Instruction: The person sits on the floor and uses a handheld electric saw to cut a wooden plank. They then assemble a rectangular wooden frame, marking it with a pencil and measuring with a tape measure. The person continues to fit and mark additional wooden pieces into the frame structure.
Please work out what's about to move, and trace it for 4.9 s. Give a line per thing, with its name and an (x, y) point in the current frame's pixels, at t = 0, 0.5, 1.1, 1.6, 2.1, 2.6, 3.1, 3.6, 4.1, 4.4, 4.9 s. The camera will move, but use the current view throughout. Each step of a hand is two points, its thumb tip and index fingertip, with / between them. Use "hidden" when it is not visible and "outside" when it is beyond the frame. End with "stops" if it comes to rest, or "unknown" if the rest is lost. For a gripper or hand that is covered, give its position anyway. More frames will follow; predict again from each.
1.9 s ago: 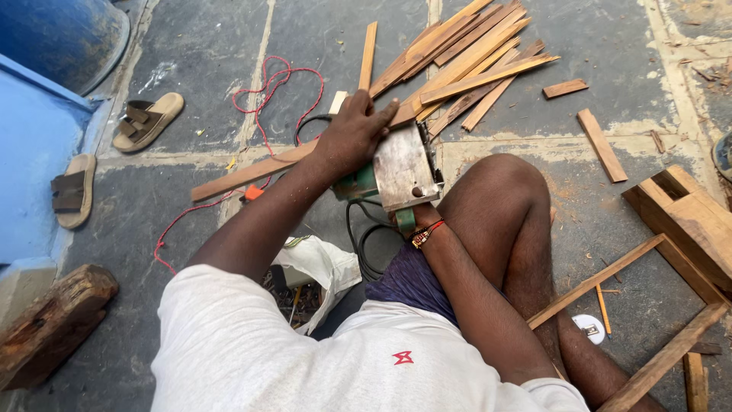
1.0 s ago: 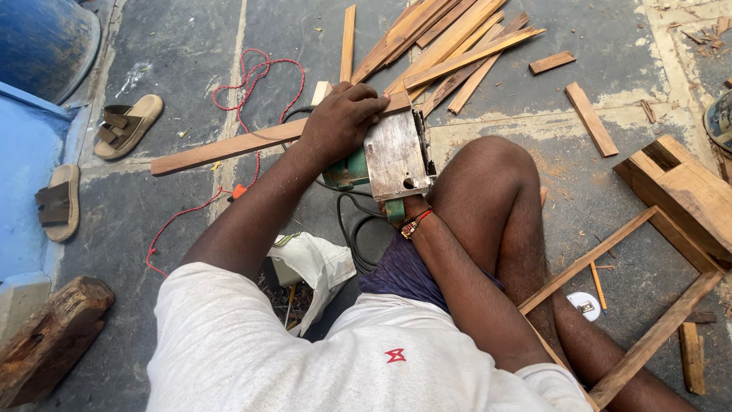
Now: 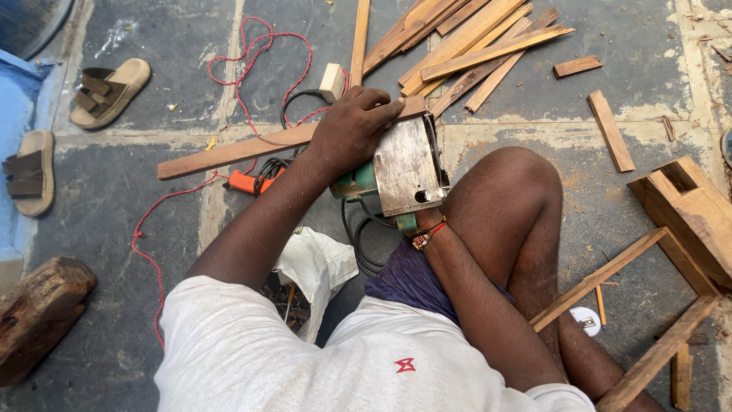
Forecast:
long wooden plank: (293, 137) (286, 142) (287, 145) (286, 147) (283, 148) (283, 150) stops
left hand: (390, 125)/(401, 104) (389, 130)/(397, 106) (390, 135)/(399, 109) (387, 135)/(397, 110) (388, 137)/(397, 111) (388, 139)/(396, 116) (390, 140)/(397, 115) (388, 143)/(399, 117) (390, 144)/(403, 118) stops
right hand: (414, 166)/(392, 160) (413, 175)/(394, 176) (416, 175)/(393, 179) (411, 181)/(396, 185) (419, 182)/(396, 187) (411, 180)/(391, 184) (414, 179)/(394, 181) stops

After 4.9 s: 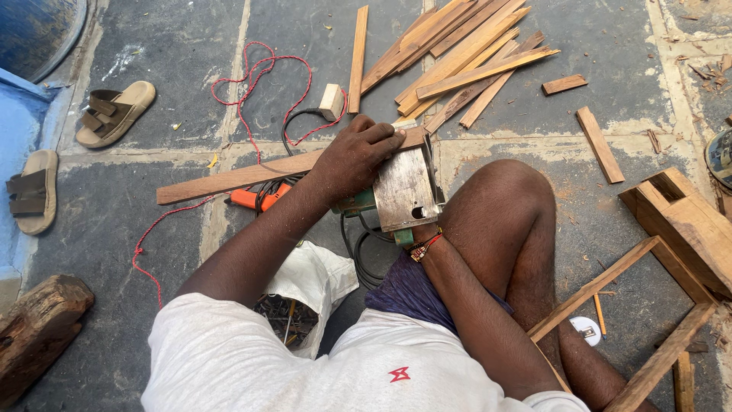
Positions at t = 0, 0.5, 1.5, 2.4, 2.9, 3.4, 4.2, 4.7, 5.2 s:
green electric saw: (393, 188) (395, 186) (395, 184) (376, 195) (369, 188) (372, 186) (387, 190) (407, 167) (407, 167)
long wooden plank: (291, 166) (291, 166) (292, 167) (276, 210) (268, 220) (271, 212) (282, 163) (371, 132) (455, 182)
left hand: (390, 161)/(404, 134) (391, 162)/(404, 136) (388, 165)/(404, 140) (365, 184)/(376, 160) (334, 182)/(342, 156) (339, 177)/(346, 152) (366, 165)/(389, 135) (435, 163)/(476, 147) (517, 239)/(555, 241)
right hand: (411, 190)/(390, 188) (414, 187)/(394, 184) (410, 188)/(393, 186) (382, 202)/(377, 205) (375, 211)/(380, 212) (382, 209)/(380, 211) (389, 192)/(385, 193) (387, 196)/(383, 200) (646, 307)/(641, 308)

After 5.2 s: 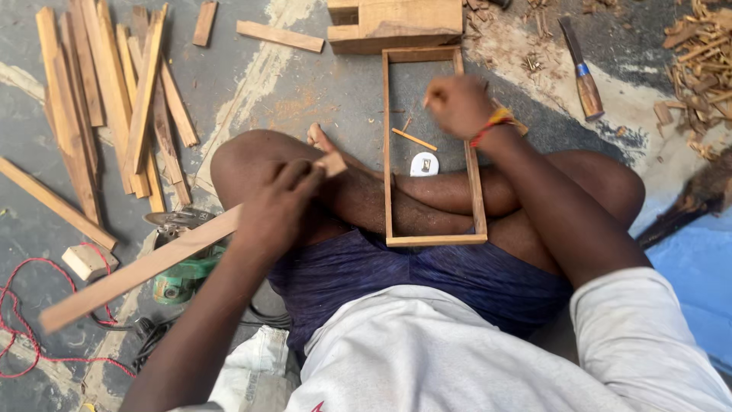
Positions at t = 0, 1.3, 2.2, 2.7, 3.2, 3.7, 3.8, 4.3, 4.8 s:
long wooden plank: (200, 238) (353, 108) (364, 112) (372, 119) (370, 118) (371, 120) (370, 119) (358, 118) (346, 115)
rectangular wooden frame: (430, 145) (430, 145) (444, 139) (448, 142) (446, 144) (447, 146) (446, 142) stops
orange pencil: (414, 140) (500, 97) (481, 105) (504, 107) (511, 105) (512, 108) (511, 107) (487, 95) (448, 92)
left hand: (300, 196)/(319, 164) (419, 116)/(449, 101) (397, 107)/(380, 99) (403, 112)/(389, 118) (401, 114)/(383, 121) (403, 114)/(393, 120) stops
right hand: (428, 104)/(428, 107) (476, 111)/(482, 100) (457, 132)/(463, 112) (482, 131)/(493, 113) (493, 129)/(490, 114) (495, 127)/(486, 118) (497, 121)/(488, 117) (490, 75)/(471, 93) (432, 91)/(423, 93)

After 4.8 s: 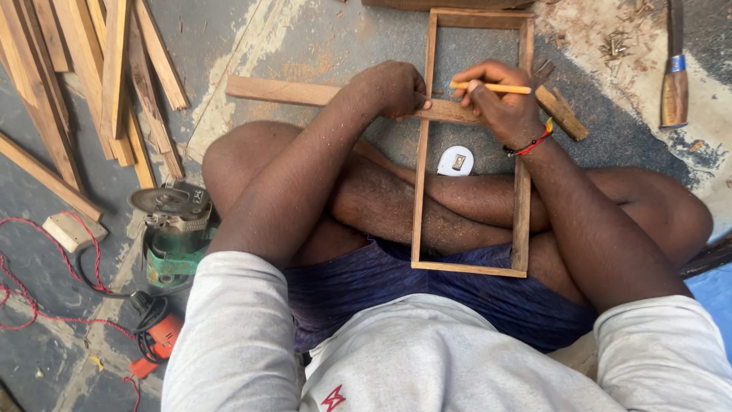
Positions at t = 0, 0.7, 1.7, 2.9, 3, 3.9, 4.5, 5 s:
long wooden plank: (364, 101) (376, 107) (397, 83) (391, 107) (387, 107) (387, 99) (413, 89) (423, 105)
rectangular wooden frame: (475, 142) (480, 133) (492, 89) (497, 78) (497, 78) (490, 61) (508, 48) (528, 61)
orange pencil: (492, 87) (564, 80) (559, 40) (601, 104) (589, 130) (536, 115) (546, 116) (563, 146)
left hand: (428, 107)/(418, 106) (426, 110)/(415, 110) (445, 115)/(425, 88) (446, 107)/(429, 109) (445, 110)/(430, 112) (443, 91)/(425, 97) (461, 118)/(422, 93) (459, 136)/(427, 104)
right hand: (471, 79)/(459, 81) (548, 71)/(539, 69) (534, 40)/(534, 54) (572, 102)/(565, 104) (564, 128)/(557, 123) (514, 123)/(521, 115) (531, 112)/(541, 103) (548, 137)/(558, 129)

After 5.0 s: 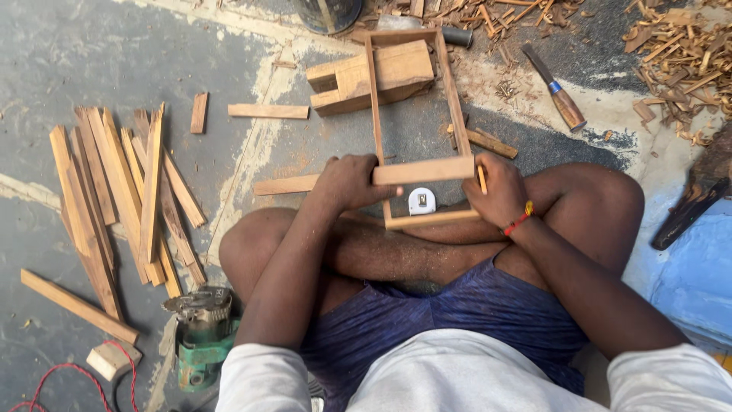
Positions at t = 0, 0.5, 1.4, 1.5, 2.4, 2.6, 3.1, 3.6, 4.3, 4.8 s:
long wooden plank: (365, 176) (350, 176) (343, 183) (345, 184) (348, 184) (343, 184) (345, 185) (349, 185) (349, 187) (352, 190)
rectangular wooden frame: (421, 128) (418, 134) (409, 137) (413, 138) (418, 144) (419, 142) (422, 146) (425, 144) (425, 147) (422, 150)
orange pencil: (482, 180) (472, 195) (463, 194) (466, 195) (472, 203) (475, 201) stops
left hand: (398, 193)/(370, 175) (398, 188)/(370, 167) (379, 194)/(365, 180) (381, 190)/(366, 177) (390, 176)/(374, 181) (386, 179)/(372, 184) (389, 179)/(373, 184) (392, 176)/(373, 184) (391, 181)/(374, 187) (390, 184)/(374, 190)
right hand: (468, 176)/(473, 168) (462, 194)/(476, 183) (451, 200)/(464, 185) (453, 198)/(466, 184) (457, 205)/(472, 190) (457, 205)/(472, 189) (462, 210)/(474, 193) stops

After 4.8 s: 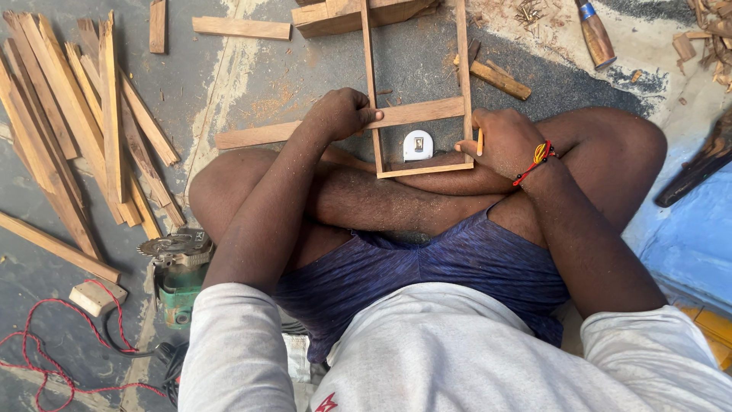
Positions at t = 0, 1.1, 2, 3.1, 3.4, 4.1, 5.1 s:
long wooden plank: (340, 124) (334, 121) (319, 120) (346, 110) (349, 114) (346, 114) (344, 122)
rectangular wooden frame: (419, 76) (420, 64) (408, 79) (412, 84) (410, 81) (411, 98) (412, 97)
orange pencil: (479, 141) (411, 76) (471, 44) (485, 74) (479, 72) (476, 82) (476, 82)
left hand: (383, 116)/(365, 124) (382, 113)/(369, 114) (366, 113)/(360, 122) (378, 116)/(367, 121) (380, 119)/(365, 125) (382, 120)/(368, 124) (381, 126)/(364, 128)
right hand: (458, 148)/(477, 132) (388, 91)/(384, 87) (446, 37)/(450, 38) (473, 56)/(464, 63) (469, 56)/(461, 58) (464, 67)/(453, 73) (466, 67)/(461, 74)

